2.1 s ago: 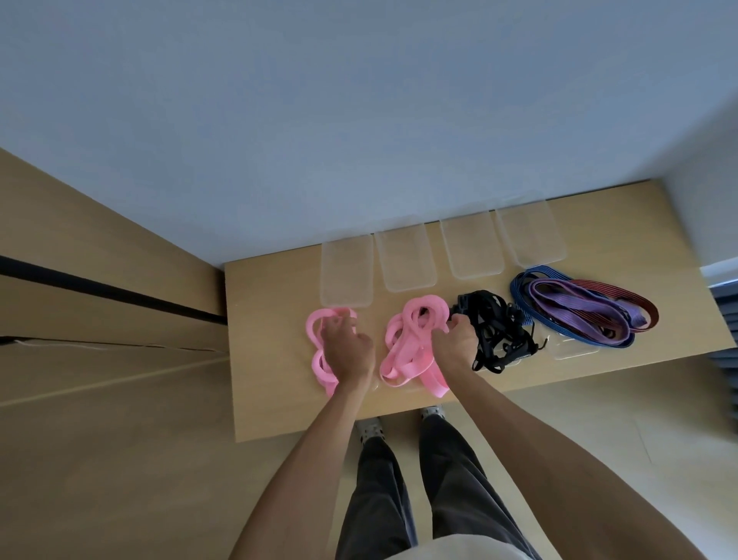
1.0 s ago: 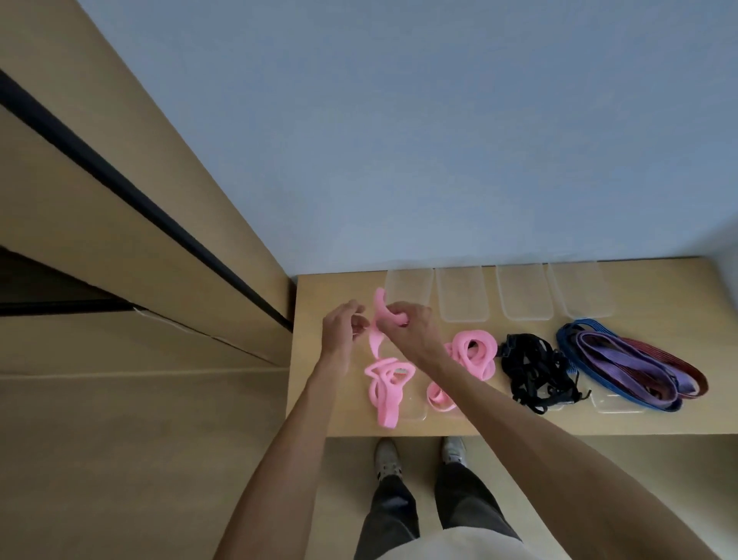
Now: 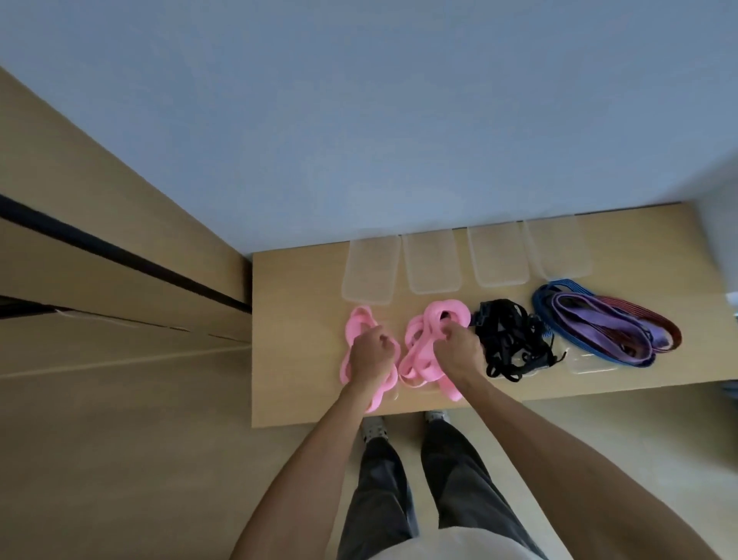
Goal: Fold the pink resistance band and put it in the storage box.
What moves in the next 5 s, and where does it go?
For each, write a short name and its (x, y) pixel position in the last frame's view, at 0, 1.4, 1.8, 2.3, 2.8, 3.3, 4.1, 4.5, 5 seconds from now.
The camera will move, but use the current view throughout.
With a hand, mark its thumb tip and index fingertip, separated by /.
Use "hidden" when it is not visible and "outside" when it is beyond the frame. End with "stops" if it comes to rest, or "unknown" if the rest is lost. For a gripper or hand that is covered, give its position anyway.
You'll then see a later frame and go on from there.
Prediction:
pink figure-eight resistance band: (434, 335) (450, 327) (448, 327) (454, 327) (369, 338) (353, 350) (355, 332) (343, 327) (336, 287)
pink figure-eight resistance band: (360, 337) (366, 375) stops
left hand: (384, 340)/(391, 348) (429, 335)/(439, 346) (429, 341)/(432, 347) (436, 352)/(451, 333) (364, 335)/(363, 326) (326, 338)/(323, 340) (352, 344)/(341, 339) (344, 303)/(339, 308) (315, 247)/(328, 258)
right hand: (449, 346)/(443, 335) (451, 344)/(451, 333) (461, 324)/(465, 326) (468, 314)/(462, 315) (369, 336)/(379, 320) (373, 353)/(371, 345) (365, 333)/(364, 316) (360, 303)/(359, 295) (347, 254)/(354, 246)

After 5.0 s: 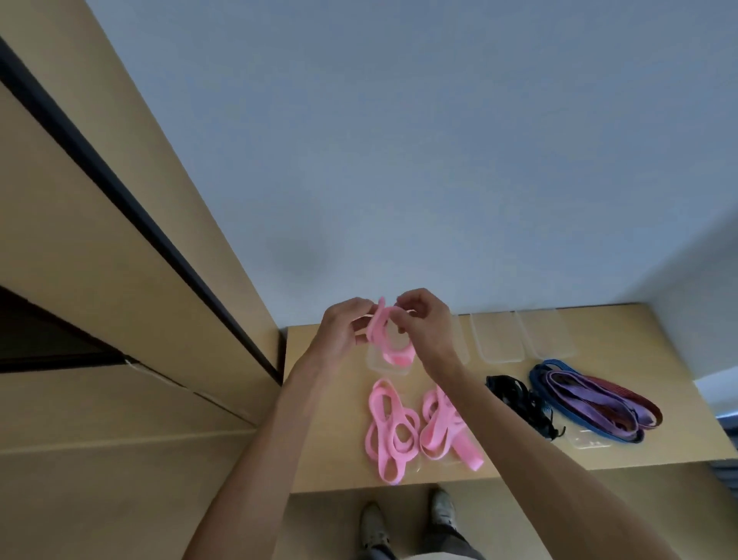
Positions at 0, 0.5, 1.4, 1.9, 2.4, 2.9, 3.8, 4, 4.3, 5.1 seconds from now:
pink figure-eight resistance band: (386, 336) (419, 301) (423, 260) (423, 262) (392, 248) (364, 283) (393, 249) (384, 246) (385, 264) (382, 266)
left hand: (374, 306)/(380, 315) (416, 282)/(404, 279) (360, 258)/(354, 246) (437, 274)/(427, 240) (381, 230)/(384, 220) (320, 267)/(328, 273) (371, 279)/(392, 262) (372, 272)/(391, 251) (376, 256)/(386, 275) (332, 278)/(334, 274)
right hand: (394, 314)/(399, 309) (421, 266)/(421, 286) (475, 240)/(466, 248) (431, 236)/(435, 246) (421, 249)/(409, 265) (412, 277)/(416, 285) (394, 241)/(392, 247) (378, 238)/(381, 268) (381, 239)/(385, 275) (427, 248)/(415, 255)

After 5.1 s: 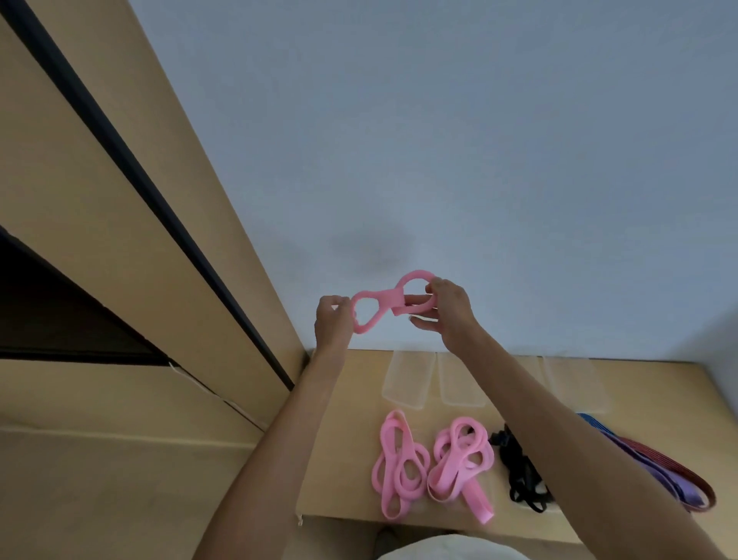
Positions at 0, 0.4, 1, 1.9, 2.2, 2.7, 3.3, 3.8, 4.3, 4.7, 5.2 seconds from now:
pink figure-eight resistance band: (392, 300) (382, 317) (379, 306) (402, 313) (383, 318) (385, 321) (400, 335) (409, 354) (410, 374) (412, 372) (416, 365)
left hand: (345, 307)/(349, 304) (387, 322)/(380, 314) (370, 308)/(367, 294) (379, 311)/(389, 305) (369, 310)/(355, 303) (370, 315)/(372, 321) (386, 315)/(385, 323) (415, 354)/(405, 342) (403, 374)/(410, 364) stops
right hand: (435, 287)/(423, 292) (395, 304)/(389, 316) (425, 320)/(420, 321) (388, 335)/(399, 321) (396, 321)/(388, 320) (394, 326)/(387, 312) (396, 340)/(392, 336) (416, 345)/(413, 346) (415, 371)/(417, 361) (412, 368)/(412, 358) (424, 366)/(423, 354)

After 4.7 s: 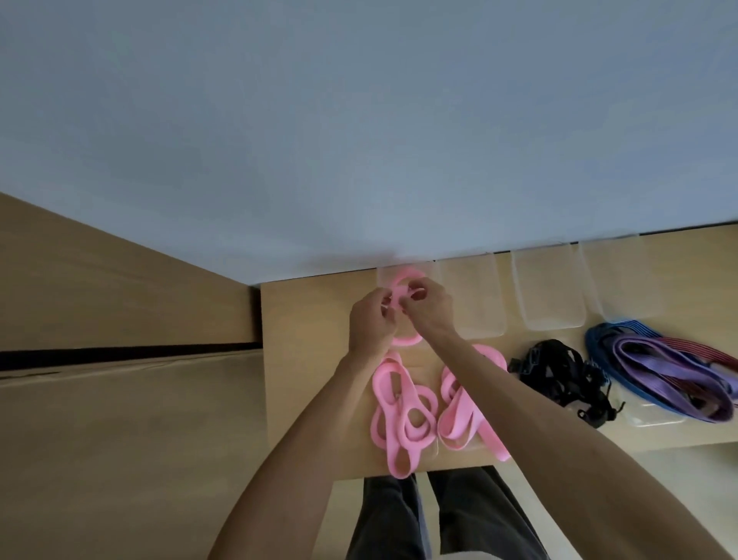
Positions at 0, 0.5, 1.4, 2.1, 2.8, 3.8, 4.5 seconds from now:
pink figure-eight resistance band: (400, 411) (400, 411) (400, 411) (396, 409) (377, 409) (370, 333) (490, 355)
left hand: (389, 310)/(395, 299) (388, 319)/(399, 303) (391, 341)/(397, 333) (379, 393)/(380, 386) (372, 379)/(373, 385) (300, 356)/(312, 356) (489, 346)/(479, 331)
right hand: (403, 303)/(401, 289) (420, 298)/(416, 282) (420, 323)/(414, 312) (414, 390)/(408, 371) (381, 379)/(385, 393) (476, 384)/(468, 348) (504, 356)/(492, 355)

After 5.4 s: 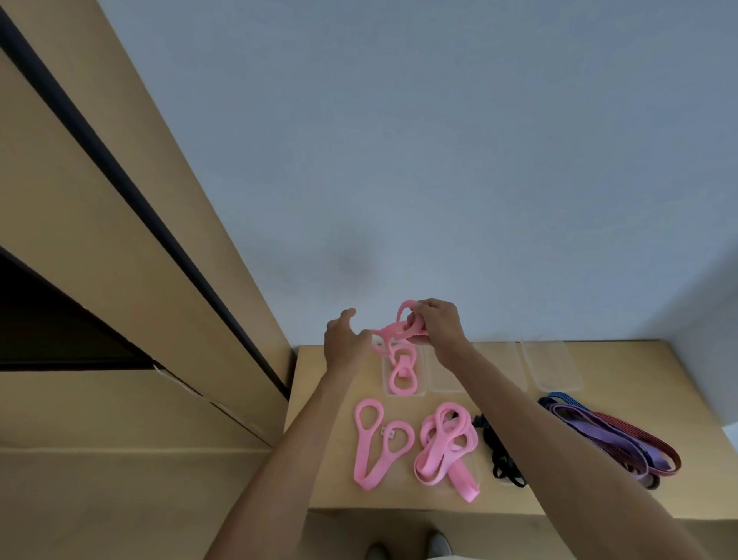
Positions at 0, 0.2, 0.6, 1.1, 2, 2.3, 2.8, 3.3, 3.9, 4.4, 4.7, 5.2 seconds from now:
pink figure-eight resistance band: (399, 328) (395, 334) (388, 331) (363, 340) (367, 332) (380, 332) (381, 328) (388, 329) (395, 334) (395, 346) (399, 352) (391, 348)
left hand: (362, 334)/(358, 315) (396, 347)/(400, 332) (372, 325)/(380, 323) (332, 330)/(342, 328) (350, 321)/(355, 335) (377, 330)/(388, 328) (381, 320)/(385, 342) (361, 348)/(369, 339) (366, 333)/(372, 336) (379, 348)/(384, 353) (388, 363)/(391, 362) (390, 349)/(390, 347)
right hand: (416, 313)/(409, 317) (400, 313)/(395, 319) (413, 314)/(407, 322) (405, 361)/(403, 359) (395, 307)/(392, 312) (379, 304)/(376, 329) (373, 311)/(377, 339) (425, 323)/(413, 325) (430, 317)/(420, 323) (418, 318)/(410, 322) (414, 325)/(405, 329) (399, 344)/(406, 327)

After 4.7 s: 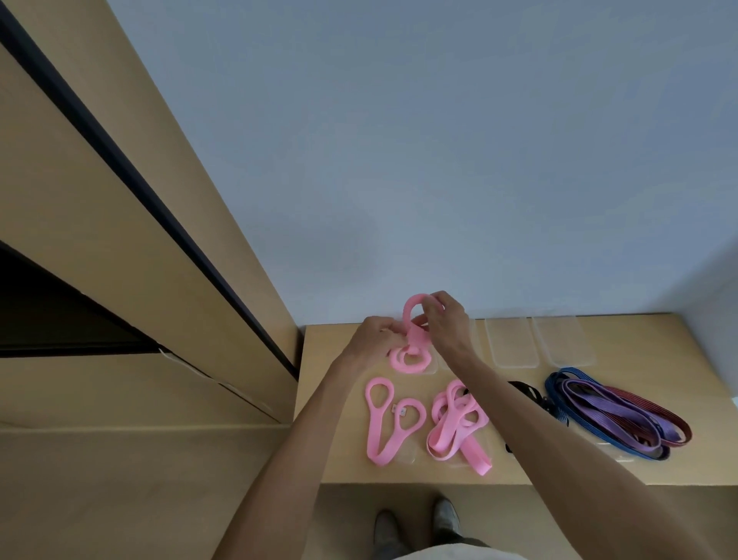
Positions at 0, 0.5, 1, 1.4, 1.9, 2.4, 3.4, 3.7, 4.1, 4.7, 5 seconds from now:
pink figure-eight resistance band: (391, 426) (391, 426) (391, 426) (391, 426) (391, 426) (391, 426) (387, 425) (386, 420) (386, 382) (398, 312) (395, 311)
left hand: (405, 344)/(408, 342) (406, 329)/(405, 327) (406, 352)/(411, 341) (405, 339)/(412, 335) (405, 349)/(406, 340) (403, 354)/(408, 342) (380, 396)/(373, 390) (371, 397)/(368, 393) (376, 379)/(370, 376) (384, 302)/(388, 301) (390, 288)/(380, 280)
right hand: (431, 304)/(422, 308) (415, 324)/(422, 307) (421, 355)/(428, 336) (419, 341)/(422, 323) (418, 352)/(417, 336) (420, 351)/(417, 339) (422, 411)/(417, 402) (413, 403)/(406, 396) (402, 369)/(389, 363) (405, 288)/(404, 285) (398, 275)/(397, 293)

